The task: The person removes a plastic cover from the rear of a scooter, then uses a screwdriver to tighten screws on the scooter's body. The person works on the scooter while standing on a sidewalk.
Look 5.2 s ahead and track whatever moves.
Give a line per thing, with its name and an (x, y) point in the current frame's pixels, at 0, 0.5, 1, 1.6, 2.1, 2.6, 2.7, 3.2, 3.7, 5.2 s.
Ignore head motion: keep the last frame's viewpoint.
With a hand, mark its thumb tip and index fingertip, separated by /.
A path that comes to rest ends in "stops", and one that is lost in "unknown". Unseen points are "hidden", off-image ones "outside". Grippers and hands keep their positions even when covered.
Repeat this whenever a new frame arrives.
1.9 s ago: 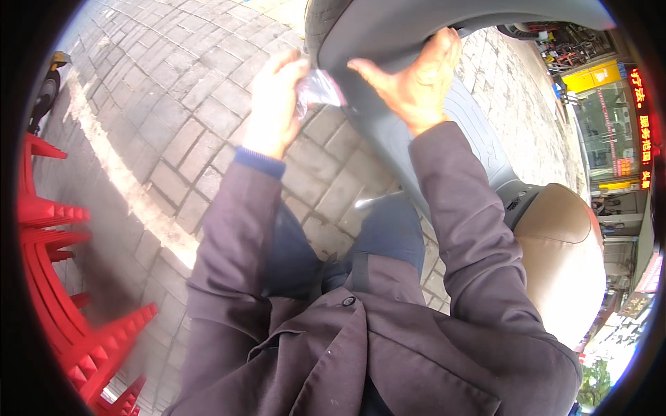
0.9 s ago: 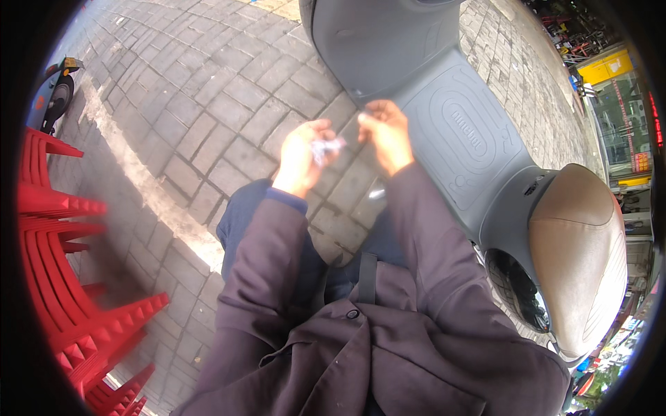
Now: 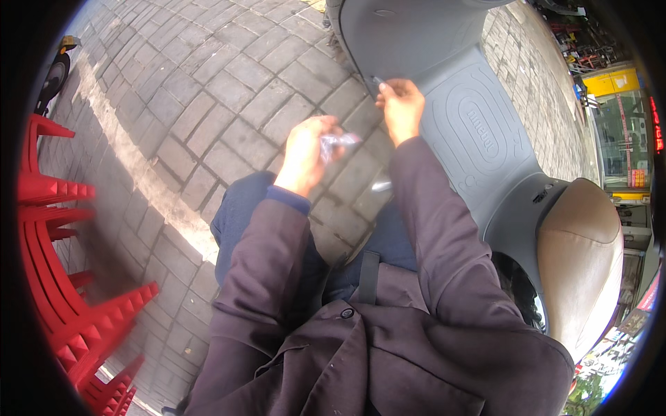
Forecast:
small clear plastic zip bag: (337, 144) (340, 143) (338, 141) (311, 146) (347, 132) (356, 133) (358, 133) (371, 119) (367, 105) (366, 101)
small metal screw clip: (378, 82) (363, 93) hidden hidden hidden (378, 83) (377, 83) (378, 81) hidden hidden
left hand: (324, 122)/(335, 120) (327, 120)/(334, 115) (330, 108)/(336, 109) (310, 111)/(311, 114) (347, 103)/(343, 102) (353, 104)/(349, 102) (354, 105)/(350, 103) (369, 90)/(360, 87) (360, 80)/(345, 54) (373, 82)/(351, 57)
right hand: (383, 84)/(385, 84) (366, 96)/(369, 94) (345, 116)/(346, 112) (372, 43)/(386, 23) (361, 113)/(360, 110) (384, 87)/(388, 88) (383, 86)/(388, 87) (382, 84)/(391, 86) (380, 81)/(393, 87) (389, 86)/(443, 52)

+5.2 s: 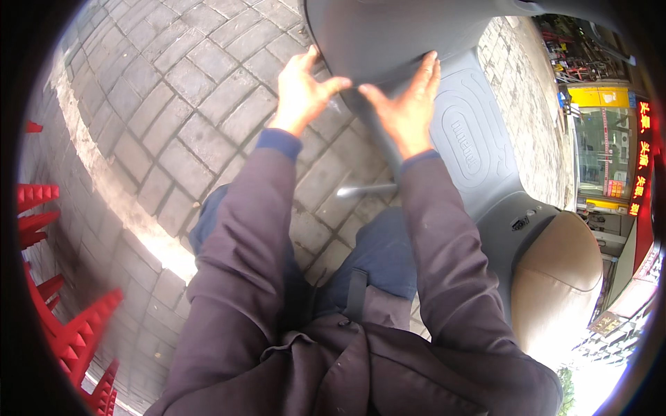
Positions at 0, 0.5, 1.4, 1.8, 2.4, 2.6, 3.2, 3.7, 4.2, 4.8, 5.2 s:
small clear plastic zip bag: (335, 103) (319, 60) (320, 109) (338, 107) (318, 109) (318, 116) (278, 125) (292, 147) (304, 105) (537, 357) (585, 378)
left hand: (346, 81)/(322, 50) (305, 41)/(313, 5) (321, 80)/(308, 52) (354, 85)/(317, 51) (332, 84)/(306, 62) (333, 89)/(301, 67) (283, 92)/(268, 90) (278, 160)/(276, 129) (286, 120)/(291, 78) (530, 362)/(511, 364) (580, 381)/(574, 383)
right hand: (364, 88)/(436, 54) (351, 85)/(426, 64) (365, 107)/(416, 72) (396, 131)/(403, 124) (394, 133)/(397, 127) (393, 134)/(396, 126) (385, 132)/(388, 124) (361, 130)/(355, 129) (347, 109)/(342, 89) (569, 331)/(558, 320) (602, 366)/(600, 354)

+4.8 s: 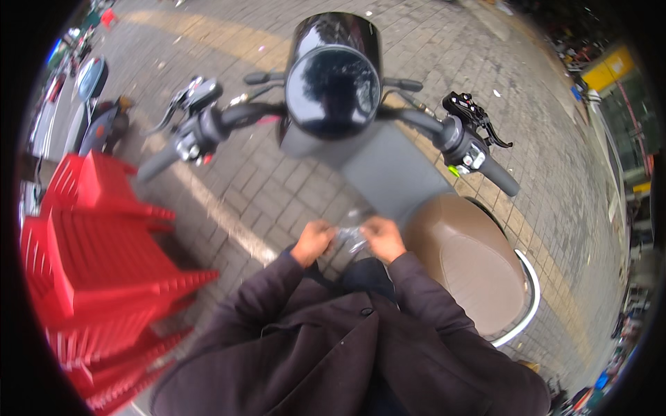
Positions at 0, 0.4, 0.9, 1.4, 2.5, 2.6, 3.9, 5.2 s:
small clear plastic zip bag: (351, 237) (399, 266) (483, 313) (526, 328) (564, 312) (565, 312) (597, 161) (585, 87)
left hand: (335, 230)/(336, 234) (383, 258)/(382, 260) (479, 299)/(473, 303) (518, 327)/(517, 328) (558, 314)/(557, 311) (560, 313)/(559, 310) (597, 162)/(596, 162) (584, 86)/(584, 86)
right hand: (361, 228)/(362, 227) (413, 261)/(414, 255) (488, 318)/(484, 313) (536, 335)/(531, 333) (569, 318)/(568, 319) (570, 317)/(570, 318) (611, 168)/(610, 170) (588, 88)/(586, 88)

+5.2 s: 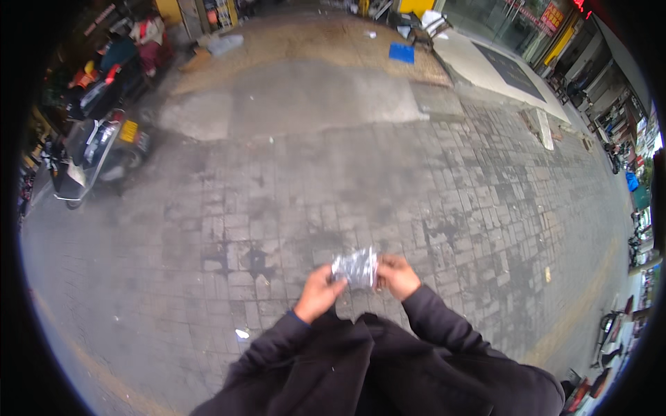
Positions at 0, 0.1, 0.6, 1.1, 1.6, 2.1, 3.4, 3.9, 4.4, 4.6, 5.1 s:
small clear plastic zip bag: (355, 268) (354, 223) (332, 84) (349, 42) (358, 9) outside outside outside outside stops
left hand: (346, 280)/(346, 271) (345, 232)/(344, 222) (327, 82)/(323, 83) (346, 41)/(343, 44) (355, 5)/(354, 3) outside outside outside stops
right hand: (372, 257)/(365, 259) (375, 216)/(370, 218) (335, 89)/(342, 91) (351, 40)/(351, 43) (356, 11)/(353, 12) outside outside outside outside stops

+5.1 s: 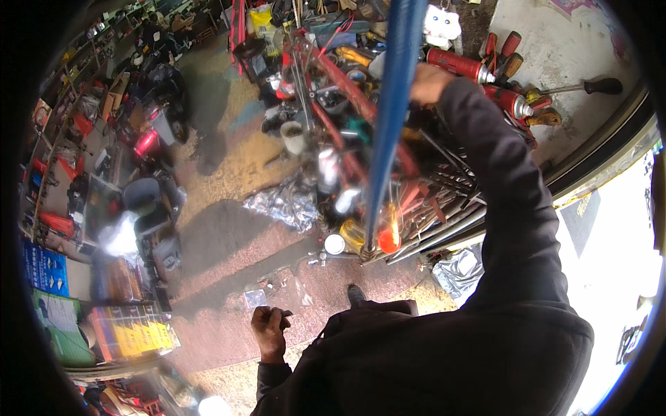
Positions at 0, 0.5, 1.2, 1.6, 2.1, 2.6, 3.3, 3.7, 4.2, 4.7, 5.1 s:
small clear plastic zip bag: (256, 301) (227, 348) outside outside outside hidden hidden hidden hidden hidden hidden
black-handled screwdriver: hidden (525, 153) outside outside hidden hidden hidden hidden hidden hidden hidden
small dark fastener: (287, 313) (259, 357) outside outside outside hidden hidden hidden hidden hidden hidden
left hand: (276, 311)/(274, 313) (252, 357)/(255, 357) outside outside outside unknown
right hand: (402, 92)/(404, 81) (520, 167)/(502, 129) outside outside outside unknown

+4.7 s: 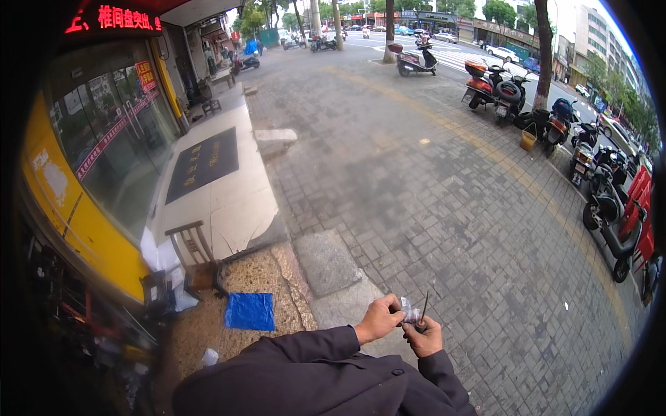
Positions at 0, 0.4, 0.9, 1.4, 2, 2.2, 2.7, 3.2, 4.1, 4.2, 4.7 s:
small clear plastic zip bag: (410, 311) (412, 313) (415, 318) (409, 323) (391, 324) (394, 313) (478, 281) (490, 255) (582, 231) (586, 229) (602, 216)
black-handled screwdriver: (421, 321) (424, 325) (415, 337) (432, 326) (410, 329) (417, 315) (500, 282) (536, 261) (589, 237) (591, 235) (610, 232)
small dark fastener: hidden hidden hidden hidden hidden hidden (488, 276) (528, 257) (584, 232) (587, 230) (603, 217)
left hand: (403, 312)/(397, 312) (404, 314)/(399, 315) (422, 322)/(416, 324) (406, 325)/(401, 324) (391, 324)/(386, 323) (396, 314)/(393, 311) (480, 280)/(481, 277) (489, 254)/(488, 251) (584, 233)/(583, 235) (588, 230)/(586, 232) (602, 215)/(603, 216)
right hand: (403, 326)/(404, 323) (408, 329)/(415, 327) (411, 338)/(415, 330) (413, 330)/(421, 331) (400, 327)/(404, 324) (404, 317)/(405, 318) (489, 280)/(490, 278) (532, 255)/(530, 256) (586, 232)/(585, 234) (589, 230)/(588, 232) (610, 229)/(608, 232)

